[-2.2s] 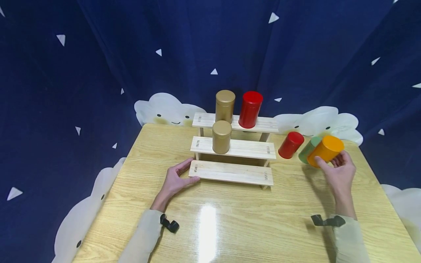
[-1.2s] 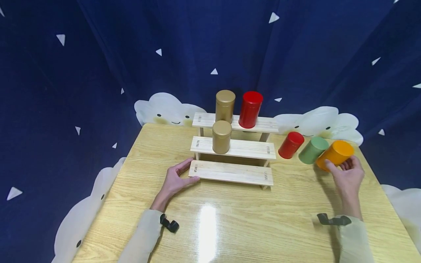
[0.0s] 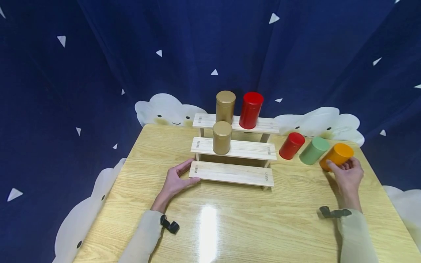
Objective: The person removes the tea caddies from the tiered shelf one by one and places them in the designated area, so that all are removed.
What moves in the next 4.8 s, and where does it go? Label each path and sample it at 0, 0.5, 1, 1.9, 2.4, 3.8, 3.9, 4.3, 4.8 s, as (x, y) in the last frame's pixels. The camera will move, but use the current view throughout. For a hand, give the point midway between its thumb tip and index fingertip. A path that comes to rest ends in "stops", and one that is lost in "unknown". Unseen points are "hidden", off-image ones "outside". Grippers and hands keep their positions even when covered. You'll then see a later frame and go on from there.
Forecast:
right hand: (336, 157) (335, 156) (337, 157) (336, 165) (326, 163) (276, 148) (272, 146) (260, 144) (245, 142)

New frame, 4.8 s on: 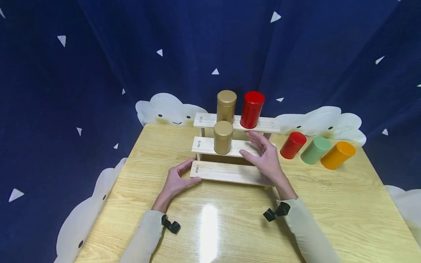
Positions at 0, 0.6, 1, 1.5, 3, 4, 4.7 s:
small gold tea caddy: (223, 137) (223, 137) (223, 137) (223, 138) (224, 139) (232, 139) (242, 140)
right hand: (246, 142) (235, 141) (230, 139) (226, 139) (225, 139) (233, 139) (242, 139)

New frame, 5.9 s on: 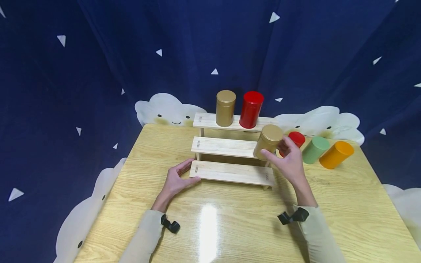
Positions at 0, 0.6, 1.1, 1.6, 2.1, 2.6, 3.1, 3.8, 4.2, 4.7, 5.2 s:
small gold tea caddy: (268, 142) (282, 143) (293, 144) (296, 148) (297, 154) (295, 160) (294, 161) (293, 160) (290, 161) stops
right hand: (269, 143) (283, 145) (292, 145) (295, 150) (297, 154) (297, 160) (297, 162) (299, 160) (305, 155) (304, 143) (292, 132)

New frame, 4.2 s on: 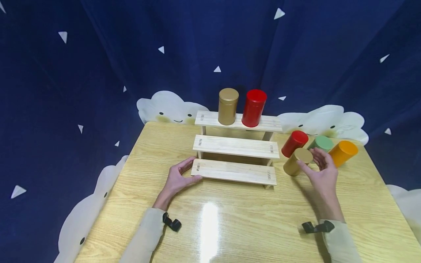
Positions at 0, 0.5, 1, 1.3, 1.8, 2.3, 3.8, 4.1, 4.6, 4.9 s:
large red tea caddy: (254, 108) (254, 108) (254, 108) (254, 108) (254, 108) (254, 108) (264, 110) (267, 113) (277, 119) (285, 122)
right hand: (308, 155) (307, 143) (295, 131) (283, 126) (268, 117) (258, 109) (266, 109) (269, 111) (278, 117) (286, 121)

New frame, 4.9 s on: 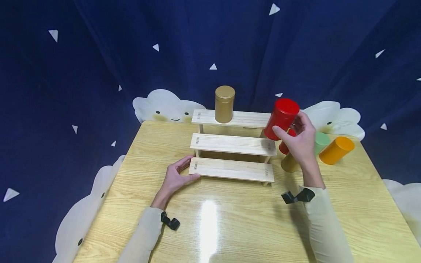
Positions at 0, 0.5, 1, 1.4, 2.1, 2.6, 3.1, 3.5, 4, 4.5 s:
large red tea caddy: (282, 119) (297, 126) (312, 133) (321, 137) (331, 145) (328, 152) (323, 161) (319, 163) stops
right hand: (283, 118) (299, 124) (314, 130) (324, 136) (333, 144) (330, 152) (325, 160) (321, 163) (321, 163) (327, 156)

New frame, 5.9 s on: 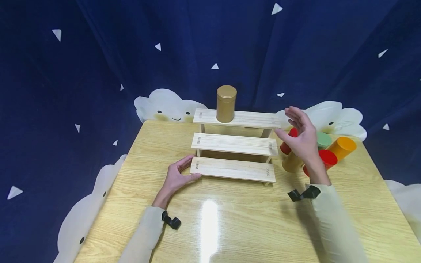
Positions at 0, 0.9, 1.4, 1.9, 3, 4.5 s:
large gold tea caddy: (226, 104) (226, 104) (226, 104) (226, 104) (233, 107) (290, 118)
right hand: (284, 119) (245, 113) (234, 109) (230, 105) (235, 107) (292, 117)

